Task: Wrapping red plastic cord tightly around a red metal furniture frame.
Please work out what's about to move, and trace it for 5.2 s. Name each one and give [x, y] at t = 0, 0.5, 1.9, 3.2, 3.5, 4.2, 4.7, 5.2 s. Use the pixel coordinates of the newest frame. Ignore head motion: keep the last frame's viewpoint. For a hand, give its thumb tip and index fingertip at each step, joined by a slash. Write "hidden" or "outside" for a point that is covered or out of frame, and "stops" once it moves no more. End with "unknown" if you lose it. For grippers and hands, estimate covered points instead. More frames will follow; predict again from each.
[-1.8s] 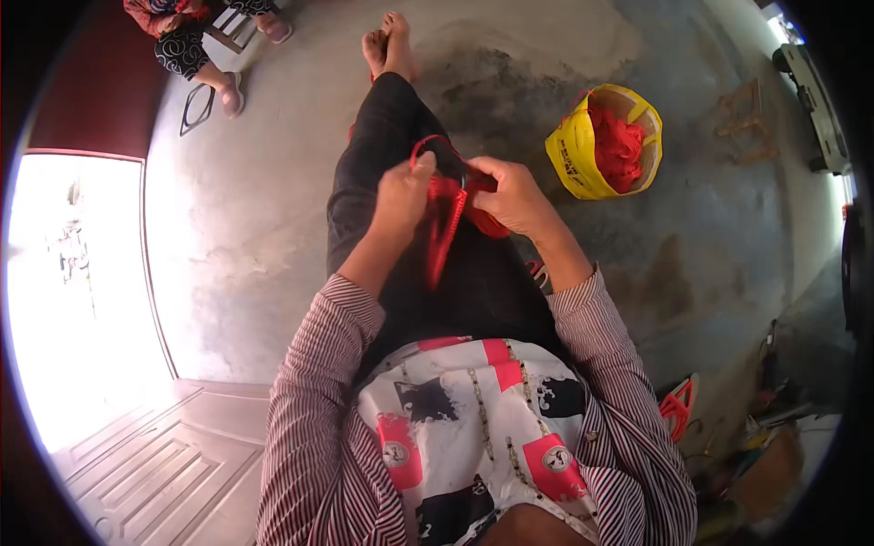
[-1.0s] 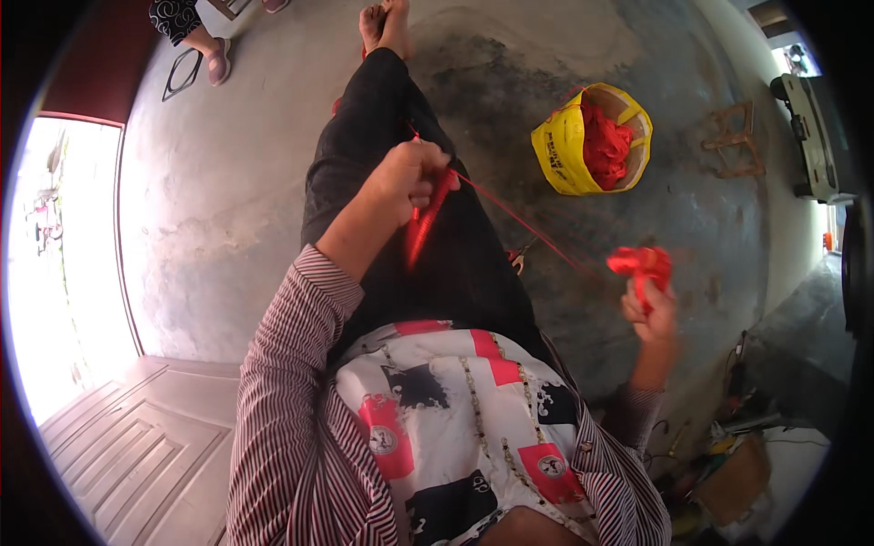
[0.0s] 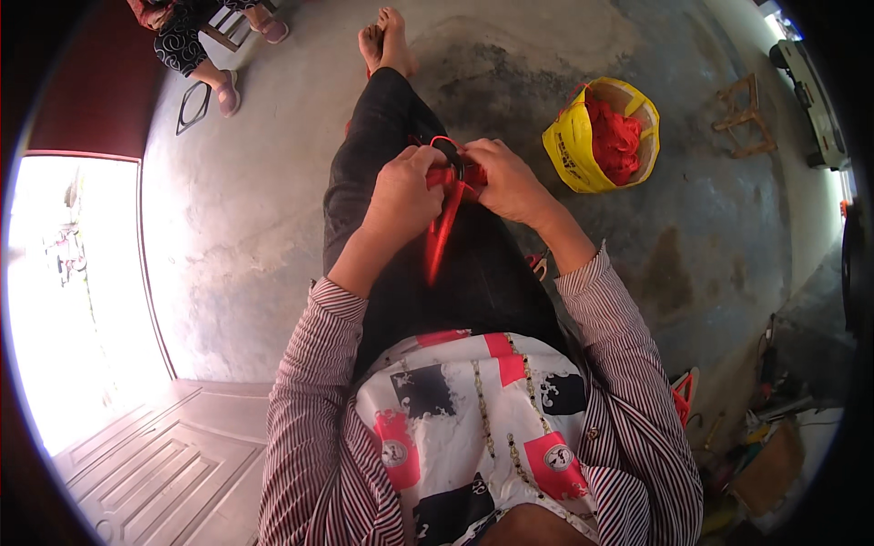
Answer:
bundle of red plastic cord: [451, 177] [675, 231] [472, 196] [513, 253] [419, 168] [526, 311] [543, 418] [456, 182]
cord-wrapped metal furniture frame: [440, 225] [441, 201] [442, 197] [440, 198] [440, 198] [445, 187] [437, 180] [438, 198]
left hand: [431, 184]/[438, 164] [469, 212]/[421, 161] [452, 151]/[444, 151] [523, 266]/[519, 228] [409, 173]/[434, 139] [470, 198]/[460, 186] [462, 174]/[450, 149] [431, 143]/[434, 160]
right hand: [461, 188]/[462, 154] [700, 219]/[692, 196] [467, 191]/[463, 171] [519, 229]/[485, 242] [513, 168]/[490, 163] [591, 296]/[576, 253] [555, 417]/[523, 375] [465, 180]/[463, 166]

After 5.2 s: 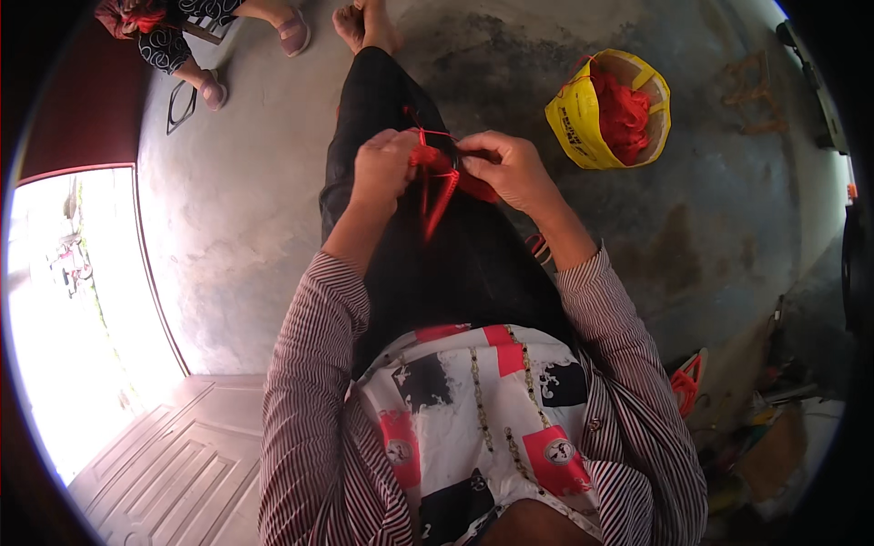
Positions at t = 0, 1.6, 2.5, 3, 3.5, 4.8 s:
bundle of red plastic cord: [453, 169] [382, 145] [545, 314] [565, 265] [447, 158] [510, 261]
cord-wrapped metal furniture frame: [434, 188] [436, 186] [443, 169] [437, 186] stops
left hand: [423, 129]/[427, 146] [407, 156]/[428, 131] [468, 188]/[459, 180] [451, 145]/[452, 141] [411, 123]/[418, 139] [516, 272]/[510, 236]
right hand: [462, 167]/[460, 152] [477, 161]/[476, 138] [581, 277]/[529, 237] [573, 263]/[555, 242] [458, 170]/[456, 139] [516, 232]/[497, 246]

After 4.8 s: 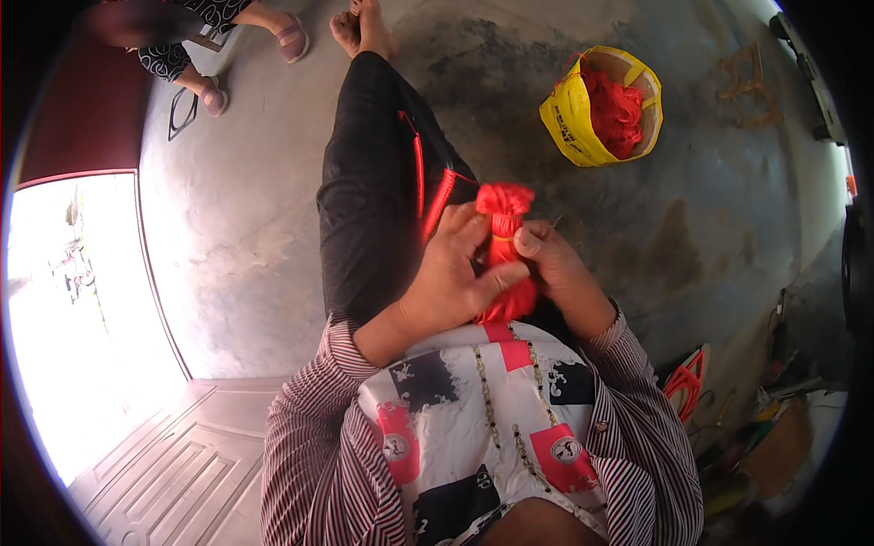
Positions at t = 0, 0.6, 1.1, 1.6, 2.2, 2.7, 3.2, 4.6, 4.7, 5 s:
bundle of red plastic cord: [504, 253] [450, 155] [684, 210] [515, 195] [510, 173] [454, 164] [457, 144] [416, 150] [374, 132] [452, 155]
cord-wrapped metal furniture frame: [430, 187] [430, 187] [433, 173] [435, 165] [425, 167] [425, 169] [431, 170] [425, 175] stops
left hand: [510, 262]/[502, 227] [431, 161]/[427, 141] [463, 189]/[460, 187] [458, 195]/[454, 185] [420, 135]/[424, 142] [436, 133]/[441, 146] [434, 121]/[424, 136] [414, 160]/[419, 126] [379, 141]/[399, 112] [435, 169]/[430, 153]
right hand: [509, 225]/[491, 240] [456, 179]/[459, 148] [709, 191]/[696, 176] [489, 195]/[490, 195] [514, 187]/[498, 166] [452, 175]/[454, 151] [445, 167]/[445, 144] [514, 166]/[495, 173] [511, 136]/[487, 129] [461, 171]/[460, 146]

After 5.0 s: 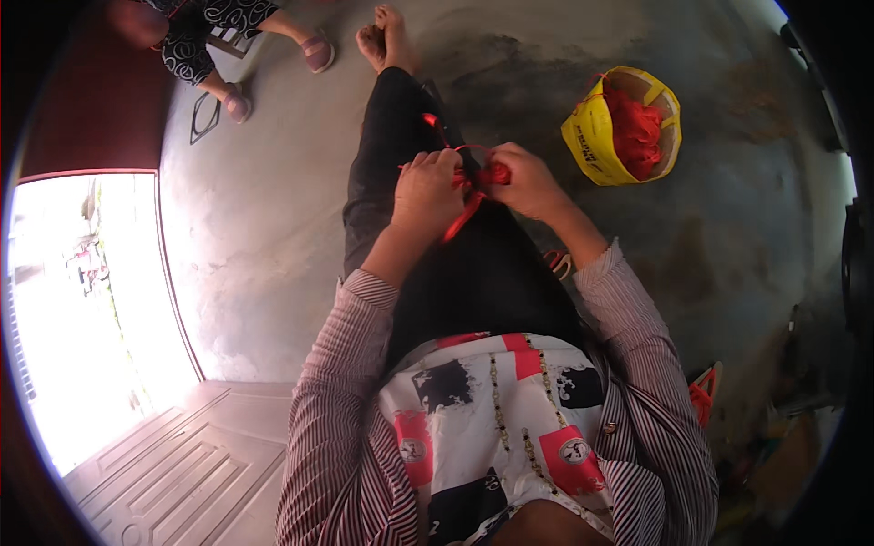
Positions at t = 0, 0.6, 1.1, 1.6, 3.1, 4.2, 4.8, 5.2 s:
bundle of red plastic cord: [478, 175] [567, 372] [547, 217] [467, 180] [521, 228] [509, 242] [507, 241] [508, 227]
left hand: [462, 188]/[457, 173] [484, 209]/[476, 201] [439, 165]/[445, 168] [441, 165]/[442, 159] [448, 198]/[459, 212] [454, 204]/[458, 208] [135, 51]/[122, 29] [509, 249]/[502, 216]
right hand: [486, 191]/[486, 166] [602, 379]/[555, 320] [552, 231]/[538, 198] [469, 187]/[468, 166] [541, 199]/[521, 197] [528, 215]/[507, 215] [523, 216]/[507, 216] [524, 213]/[503, 209]

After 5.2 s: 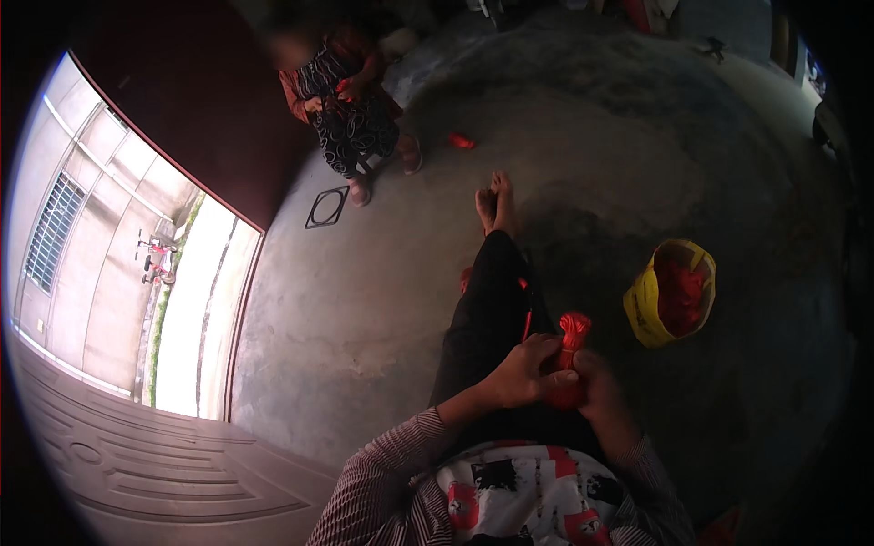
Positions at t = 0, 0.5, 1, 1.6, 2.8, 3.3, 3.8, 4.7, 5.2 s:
bundle of red plastic cord: [568, 362] [492, 321] [553, 333] [597, 369] [600, 382] [574, 366] [552, 358] [547, 368] [557, 336]
cord-wrapped metal furniture frame: [530, 321] [530, 321] [530, 321] [543, 342] [543, 334] [543, 331] [541, 332] [539, 337] [541, 343]
left hand: [567, 374]/[565, 353] [501, 326]/[519, 312] [530, 331]/[530, 306] [546, 364]/[531, 328] [550, 369]/[558, 323] [541, 352]/[534, 348] [539, 348]/[531, 346] [532, 369]/[521, 359] [538, 322]/[537, 326]
right hand: [581, 354]/[567, 351] [568, 330]/[564, 324] [578, 337]/[580, 323] [589, 354]/[588, 348] [607, 386]/[588, 366] [590, 367]/[580, 360] [553, 369]/[550, 350] [556, 355]/[555, 337] [561, 348]/[566, 316]

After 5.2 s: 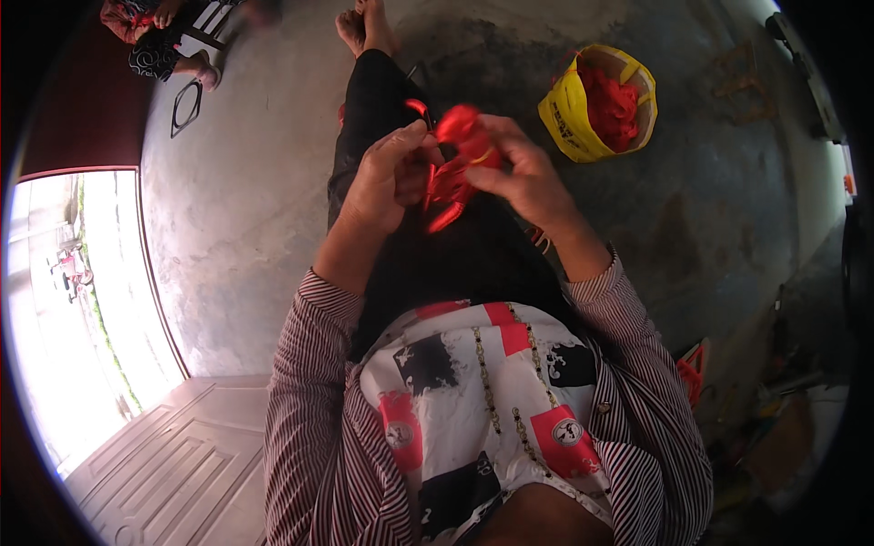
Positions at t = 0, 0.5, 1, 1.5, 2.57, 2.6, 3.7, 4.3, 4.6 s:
bundle of red plastic cord: [460, 157] [537, 170] [566, 219] [504, 225] [650, 183] [631, 186] [461, 198] [521, 157] [698, 208]
left hand: [429, 143]/[430, 148] [447, 168]/[448, 164] [452, 179]/[468, 175] [511, 216]/[505, 193] [454, 195]/[439, 156] [455, 197]/[439, 157] [434, 179]/[444, 183] [431, 157]/[436, 168] [456, 177]/[461, 182]
right hand: [469, 172]/[467, 129] [539, 163]/[520, 153] [554, 223]/[551, 213] [528, 199]/[492, 209] [654, 149]/[644, 133] [644, 147]/[636, 133] [473, 209]/[474, 195] [551, 144]/[539, 125] [742, 174]/[706, 145]

